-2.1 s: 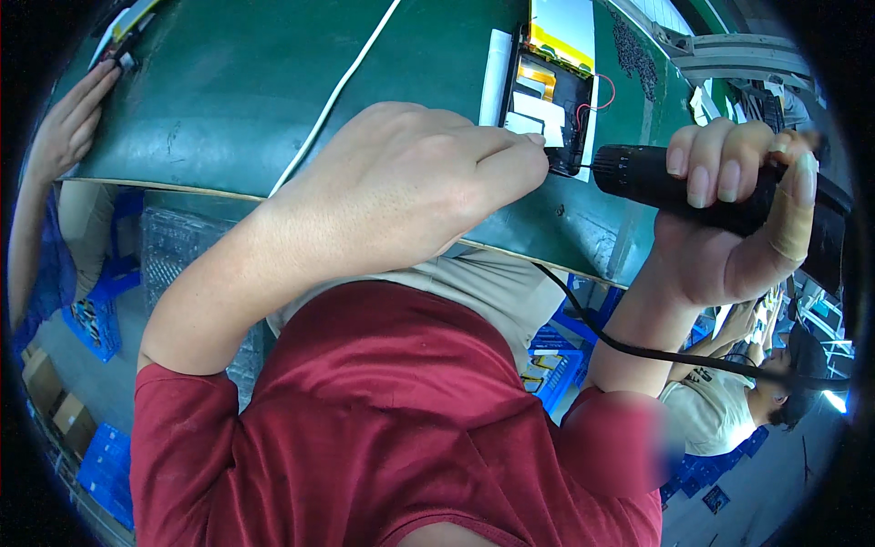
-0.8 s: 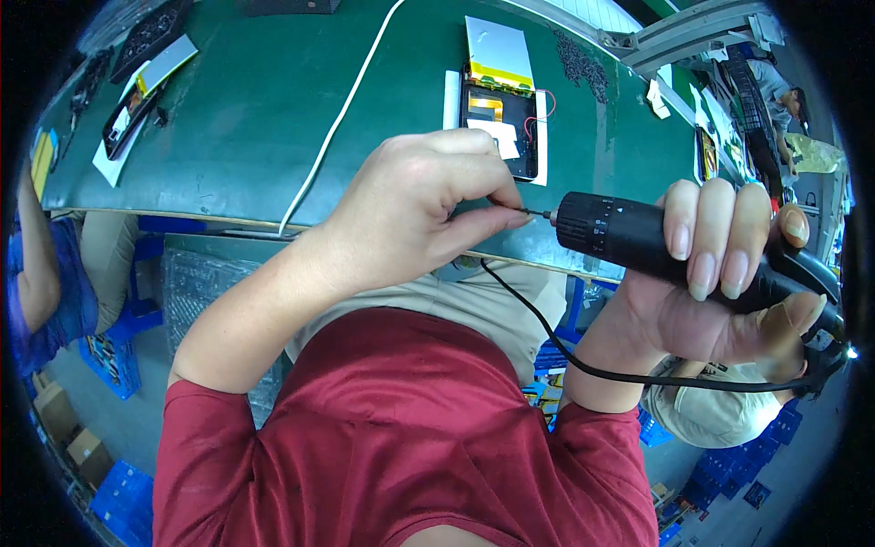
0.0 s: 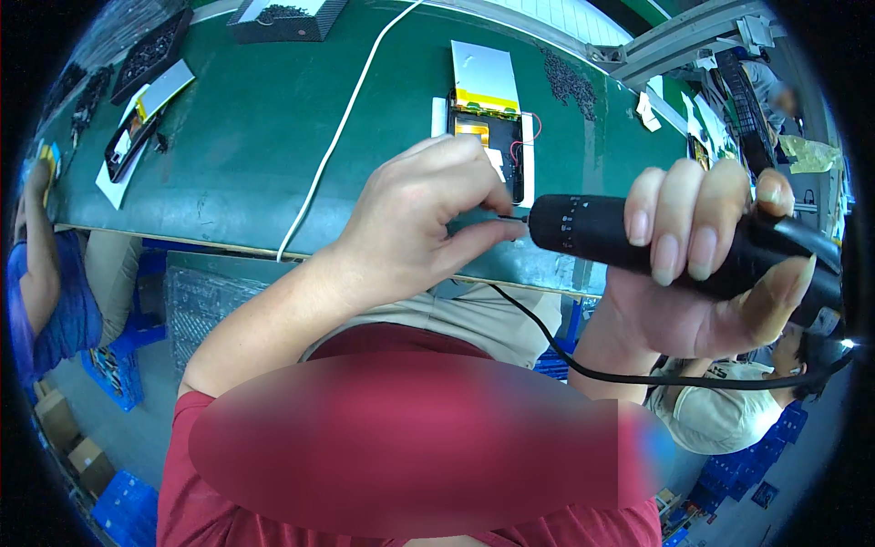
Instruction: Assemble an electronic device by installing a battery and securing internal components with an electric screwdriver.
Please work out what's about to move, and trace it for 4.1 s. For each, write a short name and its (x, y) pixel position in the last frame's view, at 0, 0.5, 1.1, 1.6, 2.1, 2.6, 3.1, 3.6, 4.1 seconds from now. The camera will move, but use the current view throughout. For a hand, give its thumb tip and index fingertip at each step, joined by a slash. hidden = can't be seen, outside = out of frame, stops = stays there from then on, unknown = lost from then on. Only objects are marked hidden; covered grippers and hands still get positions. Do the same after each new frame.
black electric screwdriver: (681, 246) (664, 111) (650, 106) (581, 38) (699, 111) (689, 107) (701, 145) (695, 153) (698, 161)
black device housing with attached battery: (489, 137) (487, 143) (484, 145) (475, 188) (483, 144) (487, 181) stops
left hand: (493, 232)/(504, 205) (462, 213)/(480, 157) (462, 211)/(479, 157) (458, 208)/(473, 157) (455, 210)/(483, 153) (463, 210)/(474, 139) (561, 130)/(554, 107) (561, 126)/(559, 116) (557, 130)/(552, 119)
right hand: (799, 310)/(780, 198) (648, 36)/(646, 42) (614, 34)/(621, 58) (492, 74)/(526, 10) (709, 64)/(700, 76) (706, 61)/(692, 70) (755, 137)/(735, 108) (759, 121)/(738, 117) (761, 124)/(738, 125)

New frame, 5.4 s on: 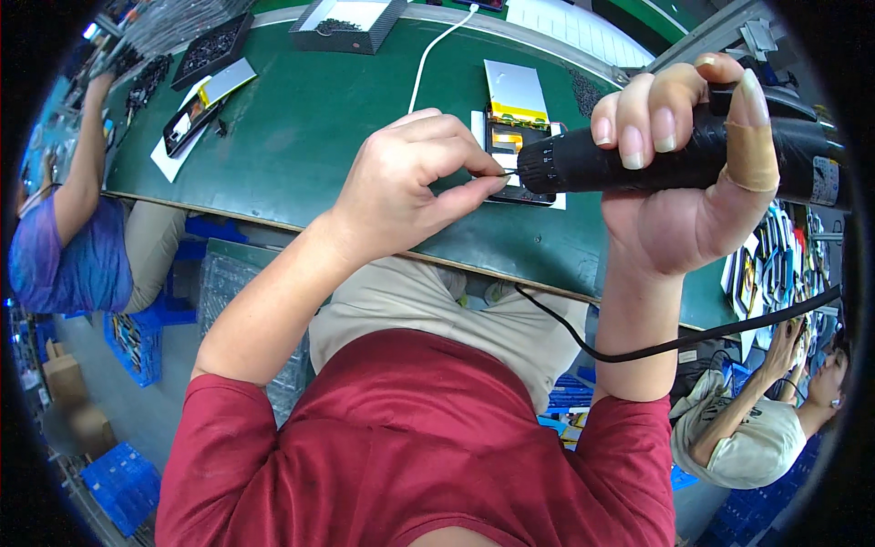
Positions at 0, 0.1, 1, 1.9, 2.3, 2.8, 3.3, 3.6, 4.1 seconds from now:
black electric screwdriver: (670, 153) (672, 156) (646, 155) (609, 70) (567, 67) (554, 80) (559, 77) (568, 79) (556, 84)
black device housing with attached battery: (517, 141) (517, 141) (517, 141) (513, 158) (515, 176) (515, 183) (514, 184) (516, 185) (502, 184)
left hand: (484, 184)/(484, 172) (484, 183)/(484, 172) (499, 185)/(495, 174) (494, 203)/(485, 132) (493, 203)/(484, 133) (492, 202)/(479, 137) (496, 201)/(483, 134) (496, 204)/(484, 137) (496, 201)/(477, 140)
right hand: (763, 127)/(708, 56) (766, 129)/(708, 58) (748, 130)/(691, 67) (514, 22)/(535, 25) (473, 16)/(491, 27) (466, 27)/(483, 41) (458, 42)/(477, 46) (469, 36)/(490, 45) (440, 73)/(470, 78)

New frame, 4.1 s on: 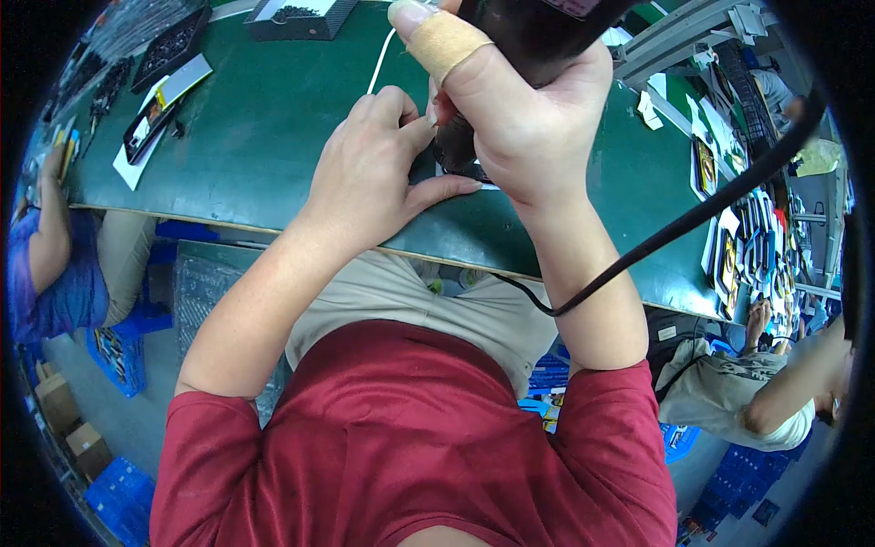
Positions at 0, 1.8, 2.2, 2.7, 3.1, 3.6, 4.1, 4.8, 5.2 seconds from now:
black electric screwdriver: (513, 55) (644, 196) stops
black device housing with attached battery: (465, 167) (475, 127) (470, 123) (472, 123) (723, 148) (713, 164) stops
black device housing with attached battery: (152, 120) (152, 120) (152, 120) (152, 120) (152, 120) (159, 121) (164, 121) (295, 148) (475, 142)
left hand: (460, 184)/(438, 121) (491, 74)/(493, 59) (478, 47)/(467, 38) (462, 45)/(449, 41) (467, 52)/(450, 44) (272, 41)/outside (167, 118)/(153, 117) (276, 123)/(293, 70) (430, 147)/(425, 122)
right hand: (377, 52)/(413, 54) (526, 112)/(537, 93) (441, 147)/(517, 105) (453, 166)/(485, 131) (708, 156)/(725, 154) (702, 169)/(714, 164) (486, 207)/(504, 191) (451, 179)/(442, 145) (508, 105)/(506, 105)

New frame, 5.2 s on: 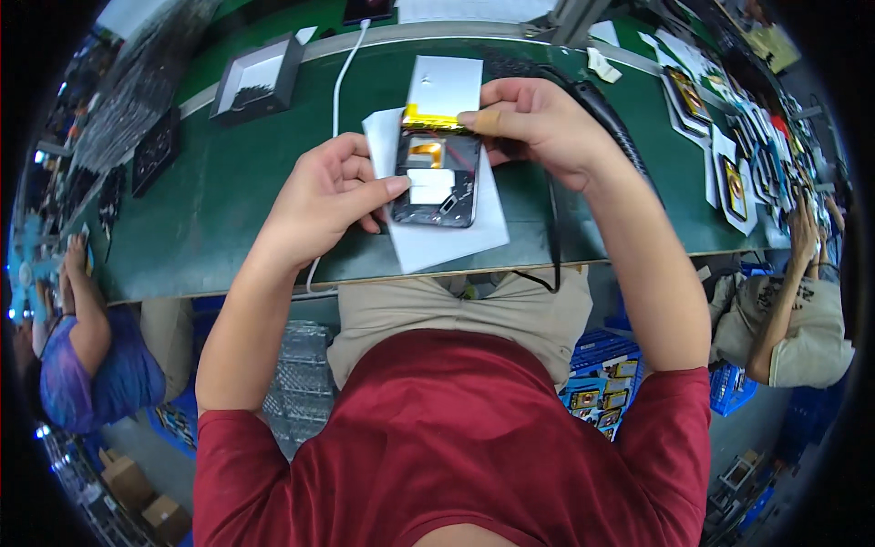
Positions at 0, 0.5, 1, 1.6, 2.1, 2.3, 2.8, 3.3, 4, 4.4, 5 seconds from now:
left hand: (402, 181)/(394, 158) (380, 181)/(374, 139) (417, 99)/(398, 82) (433, 87)/(430, 74) (431, 104)/(435, 72) (430, 94)/(435, 70) (419, 72)/(434, 64) (427, 101)/(439, 64) (426, 100)/(436, 66) (424, 93)/(435, 66) (423, 91)/(422, 88)
right hand: (457, 120)/(459, 118) (463, 169)/(471, 133) (473, 221)/(482, 212) (474, 231)/(483, 220) (483, 234)/(480, 221) (484, 237)/(481, 221) (487, 239)/(483, 221) (484, 236)/(484, 221) (482, 236)/(484, 222) (482, 234)/(484, 221) (484, 229)/(485, 214)

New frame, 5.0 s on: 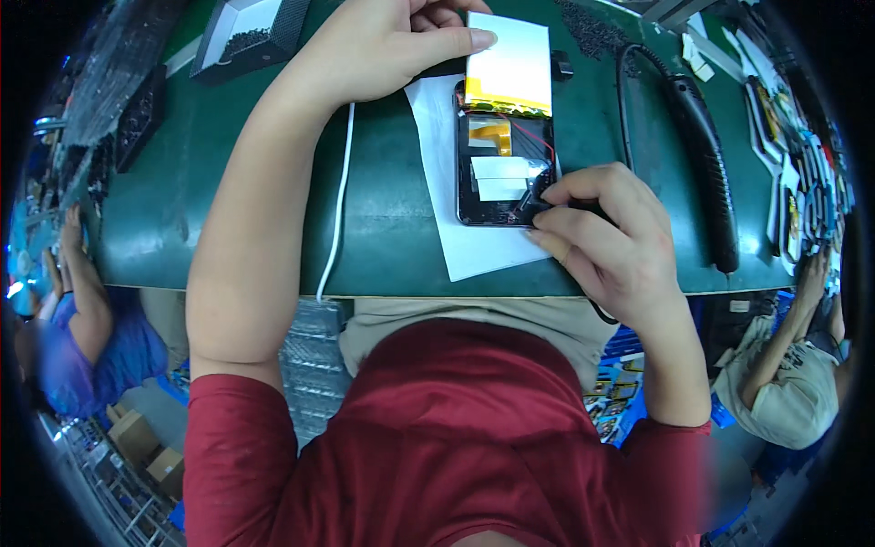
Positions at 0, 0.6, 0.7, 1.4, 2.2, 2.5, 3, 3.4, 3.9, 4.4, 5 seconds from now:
black device housing with attached battery: (506, 148) (511, 149) (510, 149) (498, 155) (507, 154) (512, 155) (513, 168) (515, 170) (521, 149) (526, 156) (534, 147)
left hand: (483, 41)/(479, 37) (482, 41)/(463, 14) (480, 39)/(463, 8) (452, 236)/(454, 168) (478, 216)/(474, 158) (509, 134)/(492, 122) (541, 121)/(533, 98) (545, 112)/(525, 79) (497, 182)/(499, 148) (498, 191)/(493, 154) (503, 185)/(496, 138)
right hand: (545, 239)/(552, 225) (559, 196)/(553, 175) (553, 201)/(543, 181) (519, 194)/(525, 157) (547, 146)/(558, 138) (559, 162)/(570, 154) (564, 148)/(568, 138) (575, 122)/(566, 111) (589, 100)/(582, 97) (568, 81)/(576, 93) (560, 74)/(569, 84)

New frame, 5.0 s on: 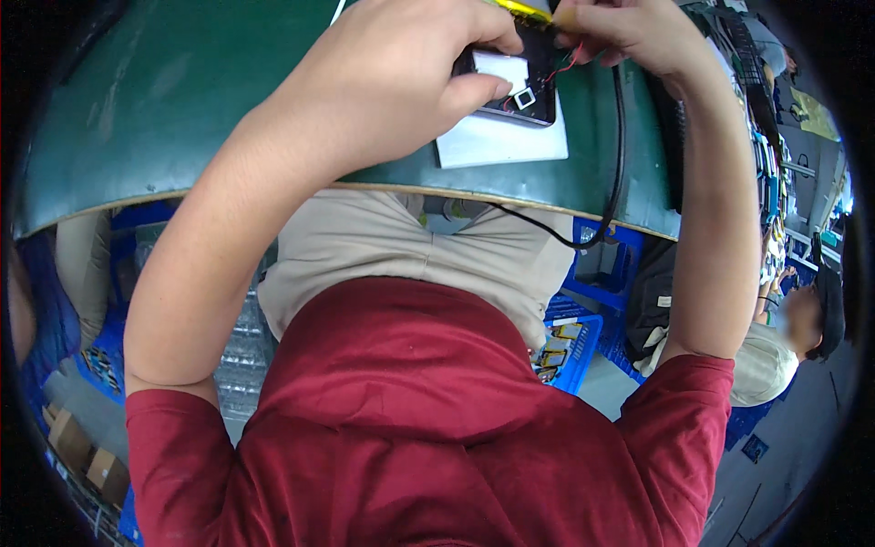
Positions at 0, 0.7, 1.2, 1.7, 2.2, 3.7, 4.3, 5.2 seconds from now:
black device housing with attached battery: (513, 66) (491, 62) (500, 75) (530, 83) (530, 86) (487, 60) (493, 60) (496, 59)
left hand: (488, 83)/(482, 44) (491, 6)/outside (446, 92)/(505, 69) (475, 99)/(509, 65) (486, 100)/(504, 69) (443, 137)/(481, 80) (455, 137)/(489, 88) (459, 136)/(495, 85)
right hand: (545, 12)/(548, 24) (538, 27)/(547, 31) (542, 36)/(544, 38) (553, 39)/(559, 44) (550, 28)/(555, 35) (651, 90)/(662, 81) (529, 128)/(537, 118) (540, 127)/(537, 116)

